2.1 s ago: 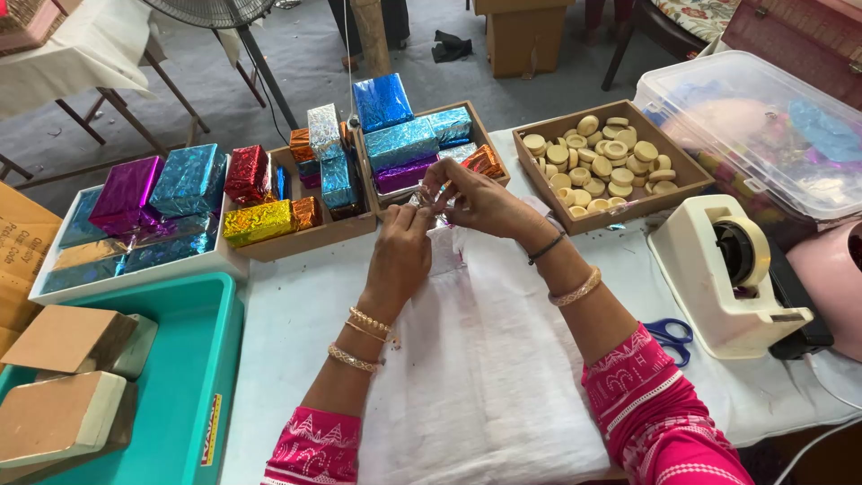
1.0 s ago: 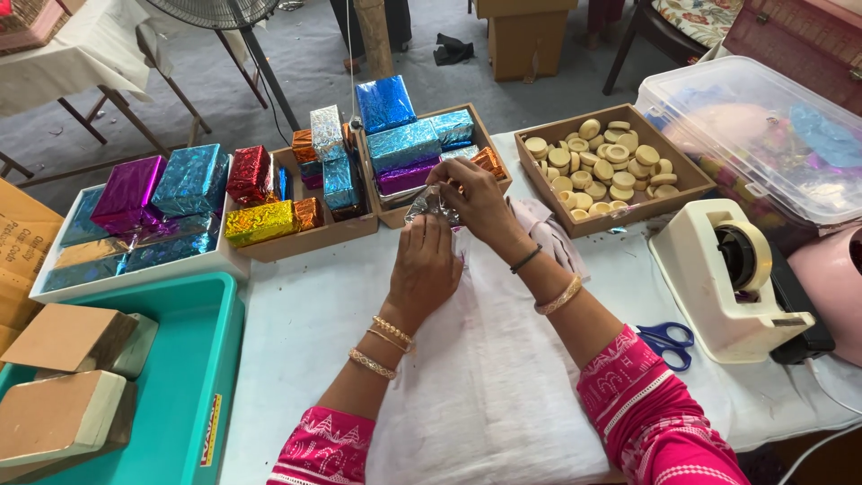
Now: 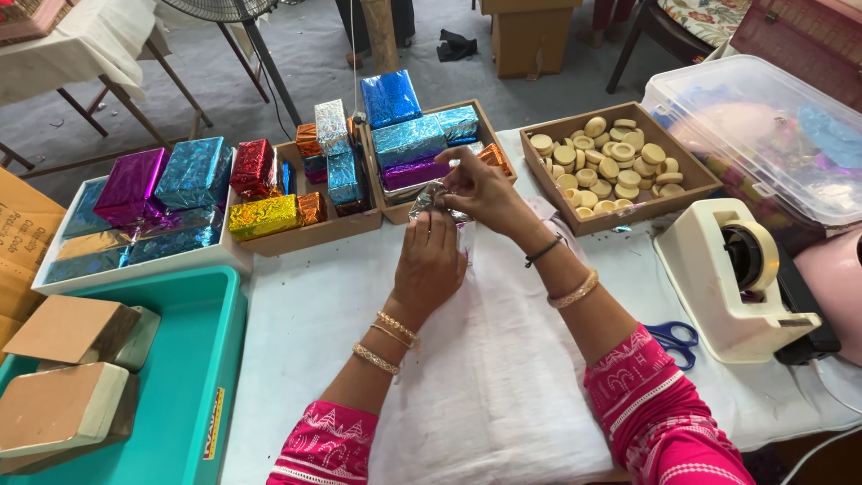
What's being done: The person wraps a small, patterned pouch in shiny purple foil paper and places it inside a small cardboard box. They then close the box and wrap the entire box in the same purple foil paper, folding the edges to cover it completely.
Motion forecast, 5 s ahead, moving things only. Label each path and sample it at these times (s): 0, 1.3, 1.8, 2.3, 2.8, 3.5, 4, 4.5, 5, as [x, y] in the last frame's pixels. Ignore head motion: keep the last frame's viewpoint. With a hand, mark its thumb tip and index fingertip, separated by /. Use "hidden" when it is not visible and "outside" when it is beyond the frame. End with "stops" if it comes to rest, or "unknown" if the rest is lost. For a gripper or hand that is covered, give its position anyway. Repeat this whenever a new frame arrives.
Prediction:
silver foil-wrapped box: [439, 226] [437, 225] [437, 226] [437, 225] [443, 242] stops
left hand: [458, 249]/[446, 213] [457, 249]/[446, 211] [456, 249]/[445, 214] [455, 249]/[453, 213] [431, 213]/[416, 189] [428, 213]/[427, 212] [426, 220]/[428, 218] [423, 230]/[434, 223] [434, 230]/[436, 213]
right hand: [437, 201]/[439, 164] [433, 174]/[434, 165] [439, 199]/[451, 172] [439, 199]/[444, 178] [442, 207]/[442, 187] [446, 214]/[452, 202] [452, 220]/[453, 216] [455, 231]/[449, 214] [453, 231]/[451, 212]

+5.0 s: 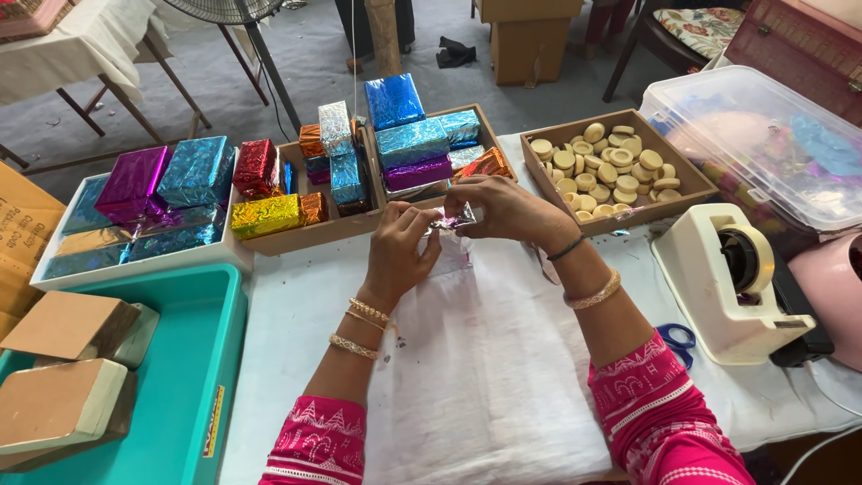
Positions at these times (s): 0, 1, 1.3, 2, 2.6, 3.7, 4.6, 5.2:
left hand: [436, 232]/[439, 215] [437, 214]/[437, 204] [435, 218]/[439, 212] [436, 214]/[434, 207] [436, 238]/[434, 230] [440, 255]/[450, 215] stops
right hand: [456, 233]/[453, 214] [447, 214]/[445, 202] [451, 216]/[449, 204] [445, 214]/[449, 202] [459, 237]/[454, 222] [454, 228]/[456, 207] [634, 251]/[653, 243] [772, 289]/[781, 299]

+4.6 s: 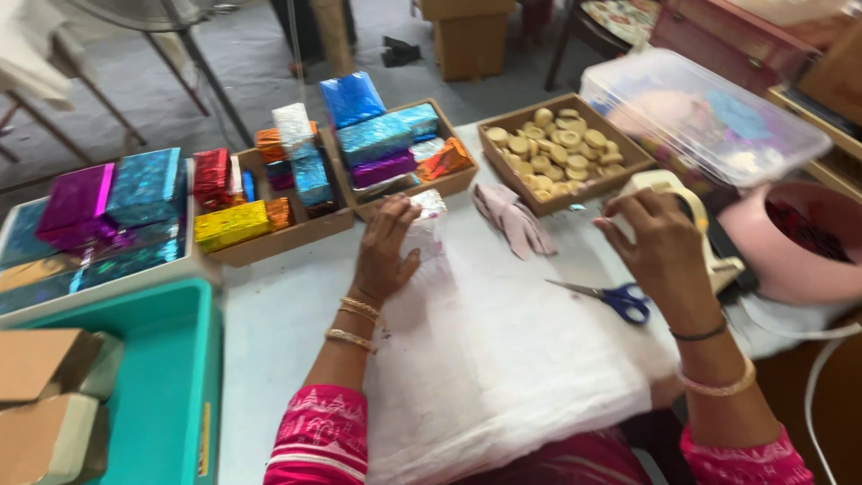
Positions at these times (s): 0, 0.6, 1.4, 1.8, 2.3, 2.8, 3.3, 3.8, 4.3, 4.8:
right hand: [596, 223]/[612, 214] [716, 247]/[724, 256] [720, 253]/[721, 256] [733, 257]/[729, 258] [721, 281]/[730, 278] [703, 295]/[715, 305] [556, 241]/[562, 236] [415, 204]/[428, 199] [413, 206]/[426, 195] [414, 215]/[416, 191]

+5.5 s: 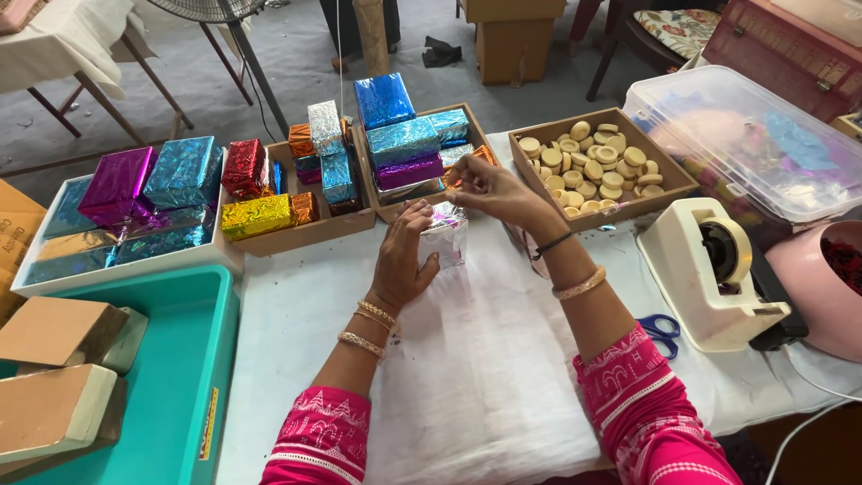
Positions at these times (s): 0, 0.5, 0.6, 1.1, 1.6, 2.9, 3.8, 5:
silver foil-wrapped box: [443, 236] [442, 235] [439, 236] [459, 235] [455, 217] [209, 147] [173, 146] [170, 150]
left hand: [433, 251]/[432, 220] [432, 255]/[429, 213] [428, 249]/[416, 202] [447, 255]/[457, 229] [413, 228]/[412, 212] [183, 167]/[172, 170] [151, 160]/[142, 165] [150, 170]/[104, 171]
right hand: [448, 202]/[449, 185] [447, 215]/[441, 198] [459, 214]/[446, 195] [482, 181]/[446, 198] [462, 191]/[462, 180] [439, 225]/[436, 231] stops

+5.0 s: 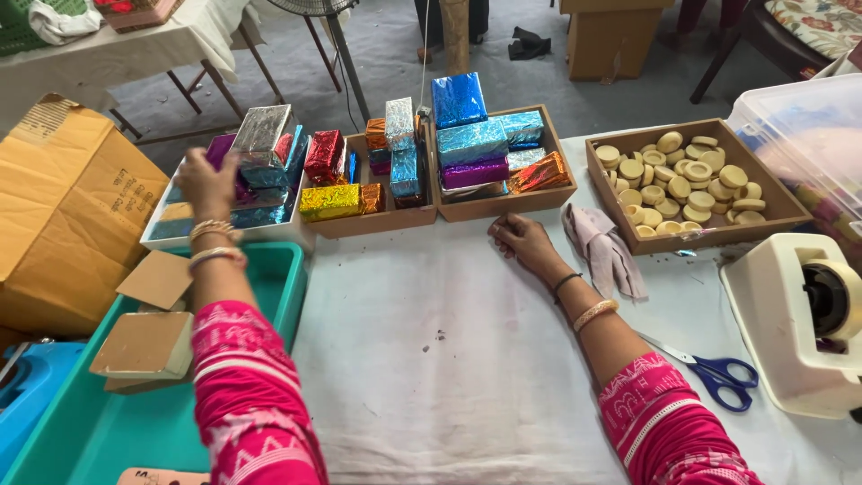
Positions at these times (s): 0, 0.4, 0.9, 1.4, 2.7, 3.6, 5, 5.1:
small brown hinged box: [158, 280] [175, 284] [180, 291] [202, 247] [486, 260] [475, 262] stops
pale pink cloth: [602, 249] [602, 249] [602, 249] [602, 249] [572, 255] [500, 259] [510, 212] [500, 214]
left hand: [239, 154]/[204, 153] [178, 277]/[150, 268] [211, 296]/[157, 262] [224, 276]/[177, 210] [470, 261]/[454, 224] [482, 293]/[471, 234] [441, 218]/[457, 233] [431, 218]/[454, 238]
right hand: [495, 227]/[493, 234] [492, 229]/[491, 236] [492, 233]/[491, 238] [481, 233]/[483, 237] [557, 228]/[554, 221] [489, 221]/[494, 224] [528, 173]/[515, 193] [509, 178]/[503, 195]

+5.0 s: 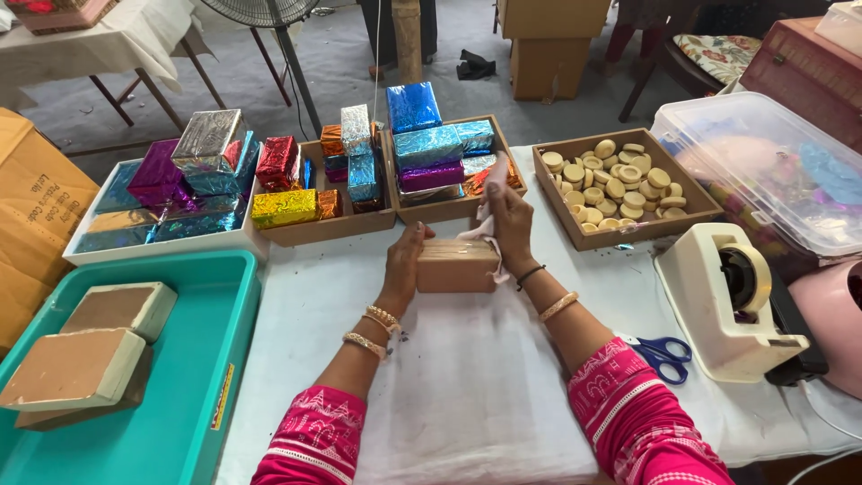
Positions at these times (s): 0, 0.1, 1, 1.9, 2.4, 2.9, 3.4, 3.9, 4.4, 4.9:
small brown hinged box: [455, 267] [454, 267] [446, 258] [457, 248] [454, 259] stops
pale pink cloth: [490, 216] [482, 216] [457, 208] [498, 238] [502, 228] [508, 228] [507, 228] [496, 233] [429, 230] [456, 250]
left hand: [417, 224]/[432, 240] [407, 225]/[428, 245] [414, 233]/[418, 245] [458, 278]/[434, 225] [452, 272]/[441, 238] [448, 260]/[437, 242] [437, 255]/[436, 241] [400, 221]/[418, 228] [403, 224]/[421, 230] [413, 229]/[428, 227]
right hand: [499, 182]/[486, 201] [482, 186]/[476, 203] [460, 214]/[462, 217] [485, 220]/[483, 212] [480, 286]/[462, 215] [484, 289]/[457, 214] [487, 293]/[460, 212] [515, 248]/[509, 229] [436, 241]/[431, 218] [468, 236]/[461, 232]

